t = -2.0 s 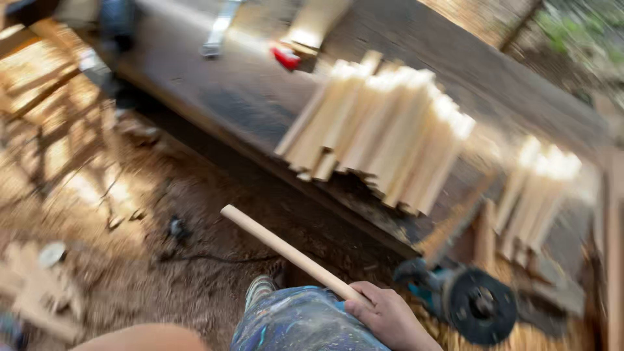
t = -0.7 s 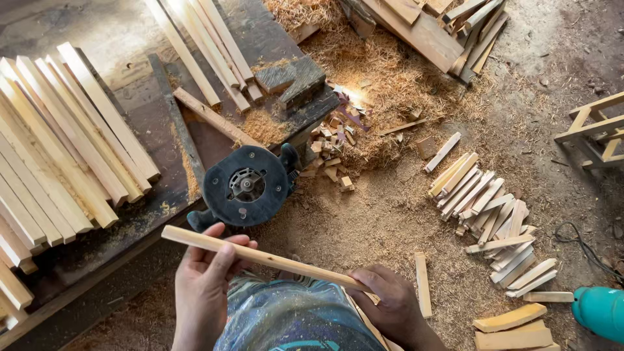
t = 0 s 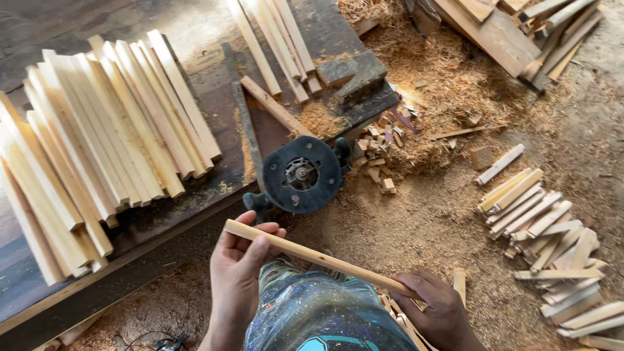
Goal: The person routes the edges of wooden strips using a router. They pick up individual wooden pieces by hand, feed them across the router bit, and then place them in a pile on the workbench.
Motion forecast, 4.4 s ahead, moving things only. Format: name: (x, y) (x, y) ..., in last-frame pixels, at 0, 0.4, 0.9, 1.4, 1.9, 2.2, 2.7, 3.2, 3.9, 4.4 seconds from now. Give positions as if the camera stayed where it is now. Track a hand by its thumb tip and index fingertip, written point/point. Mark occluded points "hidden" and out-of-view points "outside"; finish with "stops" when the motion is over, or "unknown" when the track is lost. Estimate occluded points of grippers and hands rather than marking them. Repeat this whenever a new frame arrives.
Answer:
pale wooden strip: (322, 259) (325, 259) (335, 265) (343, 256) (341, 98) (281, 31) (281, 42) stops
pale wooden strip: hidden hidden hidden hidden hidden hidden (88, 132) (266, 203) (334, 278) (334, 269)
left hand: (262, 236)/(253, 214) (277, 239)/(264, 214) (288, 232)/(282, 227) (310, 215)/(304, 213) (264, 243)/(267, 237) (178, 207)/(164, 199) (139, 173)/(139, 178) (318, 277)/(309, 259) (307, 238)/(288, 222) (309, 223)/(291, 206)
right hand: (393, 295)/(395, 278) (395, 300)/(396, 278) (390, 310)/(388, 286) (390, 316)/(381, 308) (362, 167)/(369, 141) (317, 76)/(325, 48) (377, 156)/(380, 147) (323, 267)/(324, 250) (380, 338)/(376, 338) (384, 334)/(378, 343)

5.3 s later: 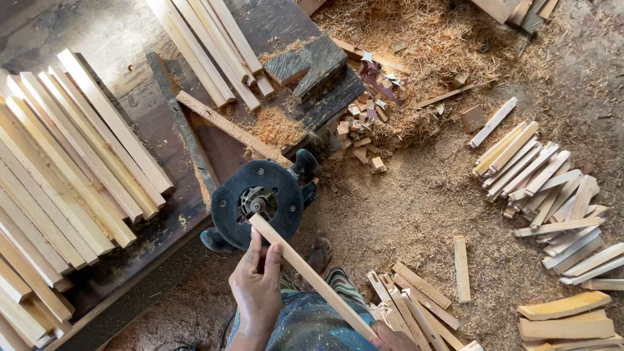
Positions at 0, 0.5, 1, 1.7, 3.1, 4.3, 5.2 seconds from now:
pale wooden strip: (315, 280) (311, 278) (309, 274) (283, 247) (220, 189) (150, 151) (145, 250)
left hand: (277, 248)/(256, 227) (272, 243)/(253, 225) (265, 236)/(250, 221) (235, 212)/(220, 198) (155, 146)/(174, 143) (80, 112)/(106, 115) (60, 253)/(53, 237)
right hand: (372, 337)/(375, 333) (368, 335)/(373, 334) (369, 327)/(371, 329) (346, 297)/(351, 308) (288, 238)/(299, 252) (238, 208)/(260, 164) (287, 257)/(292, 224)

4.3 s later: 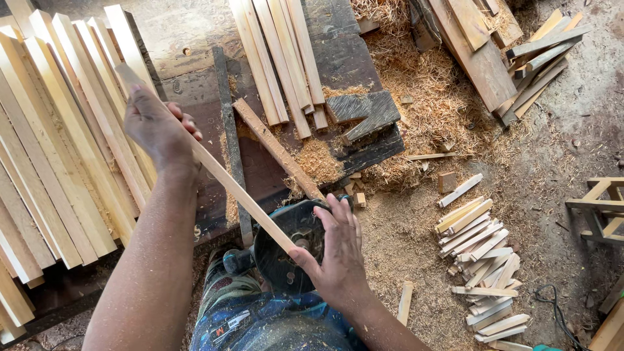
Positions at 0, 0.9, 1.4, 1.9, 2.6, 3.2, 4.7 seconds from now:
pale wooden strip: (209, 161) (210, 298) (317, 325) (311, 323) (309, 322) (311, 308) (275, 232)
left hand: (132, 87)/(158, 97) (94, 281)/(83, 254) (317, 330)/(280, 299) (322, 320)/(291, 281) (319, 312)/(288, 277) (313, 293)/(283, 259) (238, 177)/(215, 162)
right hand: (294, 252)/(322, 208) (345, 323)/(377, 301) outside outside outside outside (326, 292)/(329, 314)

